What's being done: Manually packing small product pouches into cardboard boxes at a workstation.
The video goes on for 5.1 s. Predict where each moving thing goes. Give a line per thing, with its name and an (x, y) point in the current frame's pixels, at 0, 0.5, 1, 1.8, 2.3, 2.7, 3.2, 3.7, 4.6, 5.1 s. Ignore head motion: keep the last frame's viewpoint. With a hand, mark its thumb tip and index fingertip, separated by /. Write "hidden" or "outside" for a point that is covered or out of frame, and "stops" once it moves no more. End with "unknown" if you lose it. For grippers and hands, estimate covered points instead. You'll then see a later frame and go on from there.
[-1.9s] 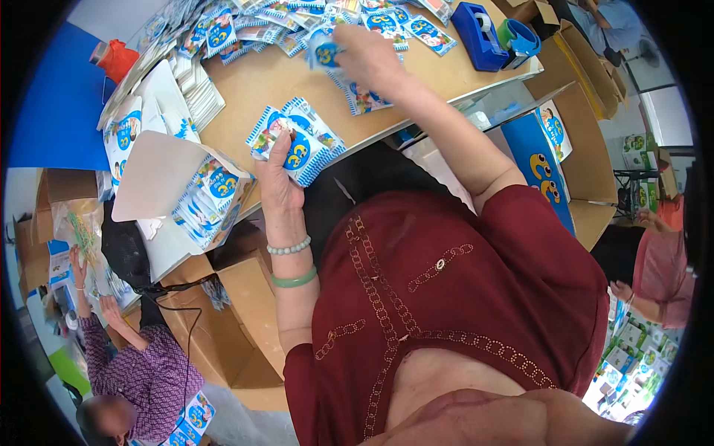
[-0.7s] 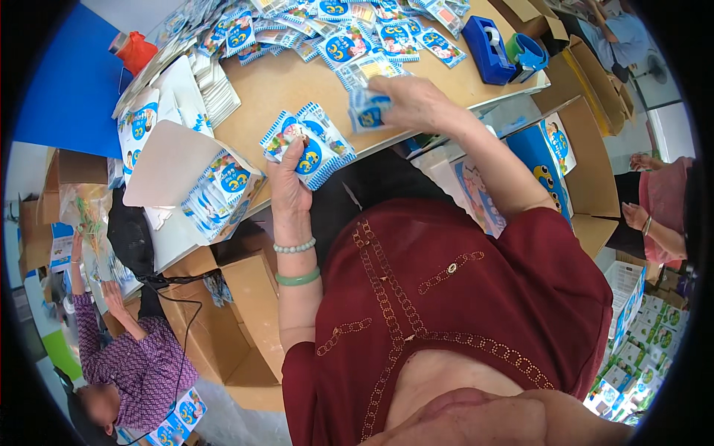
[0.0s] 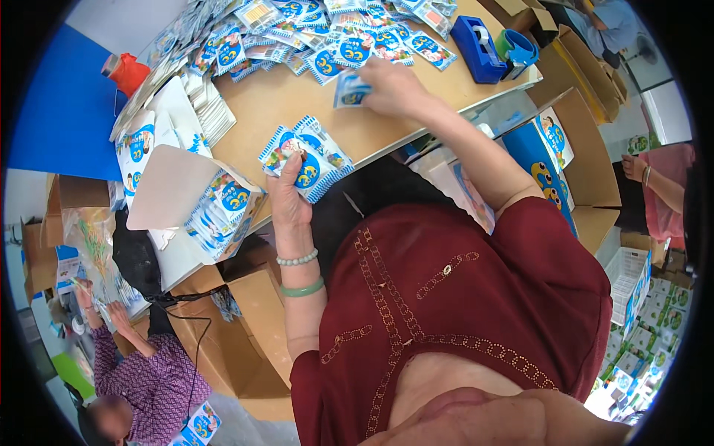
stack of blue snack pouches: (306, 158) (314, 156) (319, 150) (300, 133) (304, 134) (303, 136) (303, 132) (311, 136) (316, 136) (323, 127)
blue snack pouch: (353, 50) (368, 58) (366, 49) (317, 123) hidden hidden hidden hidden hidden hidden
left hand: (296, 153)/(290, 143) (310, 148)/(302, 132) (317, 140)/(303, 125) (285, 117)/(275, 117) (297, 116)/(279, 120) (290, 116)/(292, 118) (288, 113)/(290, 115) (293, 128)/(287, 136) (310, 127)/(300, 125) (323, 124)/(307, 123)
right hand: (375, 93)/(361, 78) (387, 46)/(361, 39) (382, 51)/(376, 34) (313, 128)/(309, 119) (306, 136)/(316, 110) (316, 132)/(327, 97) (306, 159)/(313, 111) (318, 161)/(329, 100) (339, 167)/(331, 110) (345, 158)/(331, 113)

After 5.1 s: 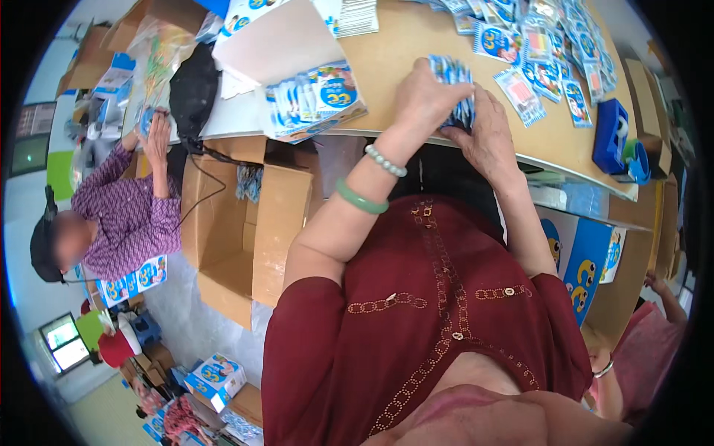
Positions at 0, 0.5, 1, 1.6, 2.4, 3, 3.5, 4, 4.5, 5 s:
stack of blue snack pouches: (453, 91) (329, 69) (313, 81) (306, 82) (302, 91) hidden hidden hidden hidden hidden
small white and blue display box: (311, 98) (311, 98) (311, 98) (311, 98) (311, 98) (312, 87) (398, 96) (403, 97) (396, 96) (396, 96)
left hand: (454, 88)/(440, 78) (351, 69)/(322, 55) (322, 74)/(315, 61) (303, 75)/(274, 69) (307, 102)/(301, 91) (273, 99)/(279, 85) (353, 94)/(356, 84) (353, 76)/(348, 83) (219, 102)/(209, 104) (405, 113)/(394, 84)
right hand: (454, 130)/(470, 86) (373, 112)/(380, 42) (339, 103)/(336, 60) (329, 107)/(329, 61) (339, 106)/(327, 81) (353, 67)/(358, 46) (434, 96)/(436, 68) (444, 98)/(442, 68) (472, 94)/(470, 77) (465, 77)/(464, 65)

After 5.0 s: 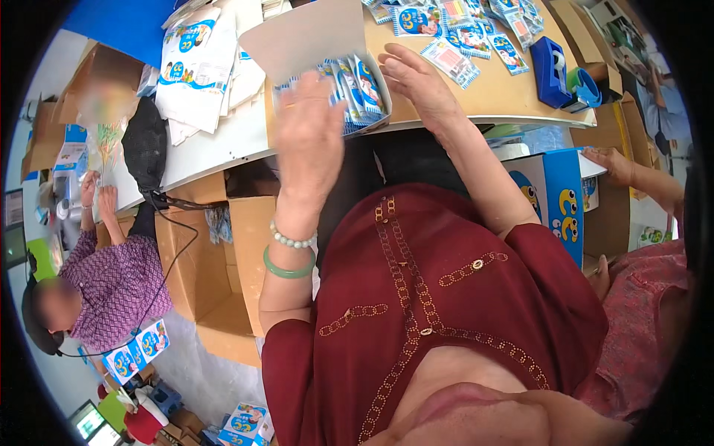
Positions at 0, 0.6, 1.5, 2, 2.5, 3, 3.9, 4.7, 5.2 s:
small white and blue display box: (335, 95) (326, 98) (337, 98) (343, 105) (359, 99) (348, 94) (354, 70) (347, 63) (353, 69)
left hand: (341, 107)/(324, 83) (365, 117)/(364, 102) (306, 85)/(291, 66) (308, 96)/(310, 75) (316, 100)/(327, 83) (339, 126)/(336, 84) (364, 103)/(353, 90) (369, 87)/(356, 71) (341, 96)/(336, 89)
right hand: (391, 59)/(389, 50) (354, 79)/(348, 55) (352, 78)/(354, 58) (357, 75)/(344, 69) (384, 85)/(359, 68) (382, 108)/(354, 70) (392, 83)/(370, 64) (385, 75)/(361, 57) (391, 91)/(368, 63)

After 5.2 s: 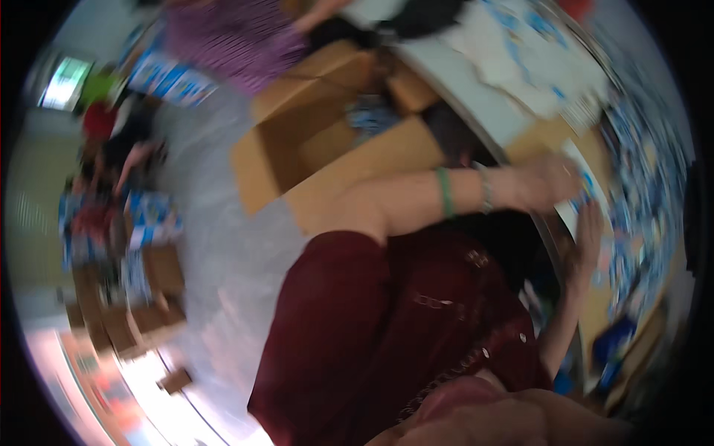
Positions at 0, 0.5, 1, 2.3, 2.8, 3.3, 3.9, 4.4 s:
dark blue desk tape dispenser: (612, 340) (612, 340) (612, 340) (612, 340) (612, 340) (617, 337) (624, 326) (623, 315)
left hand: (563, 195)/(567, 190) (552, 214)/(578, 188) (558, 201)/(571, 183) (542, 199)/(567, 188) (550, 203)/(579, 186) (555, 210)/(579, 189) stops
right hand: (569, 226)/(585, 201) (560, 225)/(584, 200) (566, 218)/(582, 198) (557, 213)/(573, 196) (563, 271)/(578, 259) (603, 344)/(611, 365) (605, 332)/(624, 344) (616, 323)/(616, 330)

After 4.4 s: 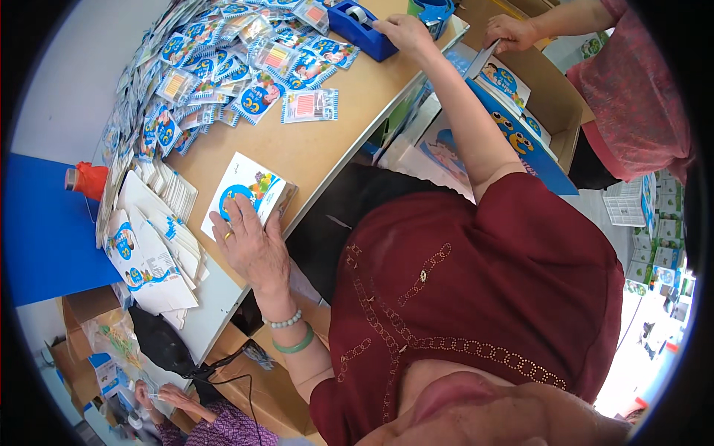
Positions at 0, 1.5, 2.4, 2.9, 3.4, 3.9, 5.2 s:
small white and blue display box: (248, 201) hidden (241, 189) (237, 194) (236, 192) (239, 189) (524, 92)
right hand: (375, 31)/(385, 23) (390, 32)/(393, 32) (390, 51)/(391, 54) (258, 193)/(264, 197) (265, 183)/(274, 188) (243, 138)/(228, 121) (538, 119)/(531, 57)

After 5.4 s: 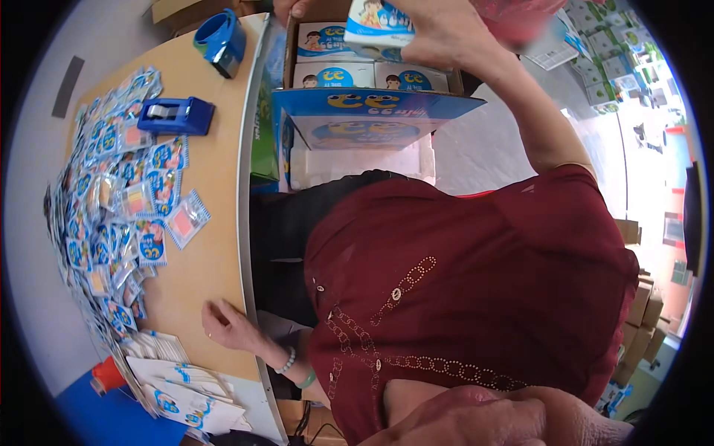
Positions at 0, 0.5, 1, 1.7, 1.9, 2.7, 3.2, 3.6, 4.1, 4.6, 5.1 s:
small white and blue display box: (382, 25) (381, 25) (397, 32) hidden hidden hidden hidden hidden hidden hidden hidden
flat unfolded printed box blank: hidden hidden hidden hidden (180, 403) (199, 411) (202, 400) (208, 392) (207, 423) (210, 377) (143, 351)
left hand: (218, 302)/(207, 301) (218, 305)/(212, 304) (221, 307)/(215, 305) (228, 305)/(219, 304) (227, 294)/(219, 294) (202, 381)/(194, 399) (189, 393)/(190, 410) (236, 360)/(208, 382) (259, 416)/(246, 421) (227, 405)/(220, 397) (232, 400)/(222, 374)
right hand: (409, 51)/outside (409, 44)/(381, 7) (419, 42)/(392, 16) (418, 74)/(405, 56) (347, 49)/(325, 32) (197, 260)/(193, 259) (198, 267)/(196, 267) (198, 265)/(194, 265) (192, 271)/(186, 270) (190, 297)/(181, 297) (181, 288)/(175, 294)

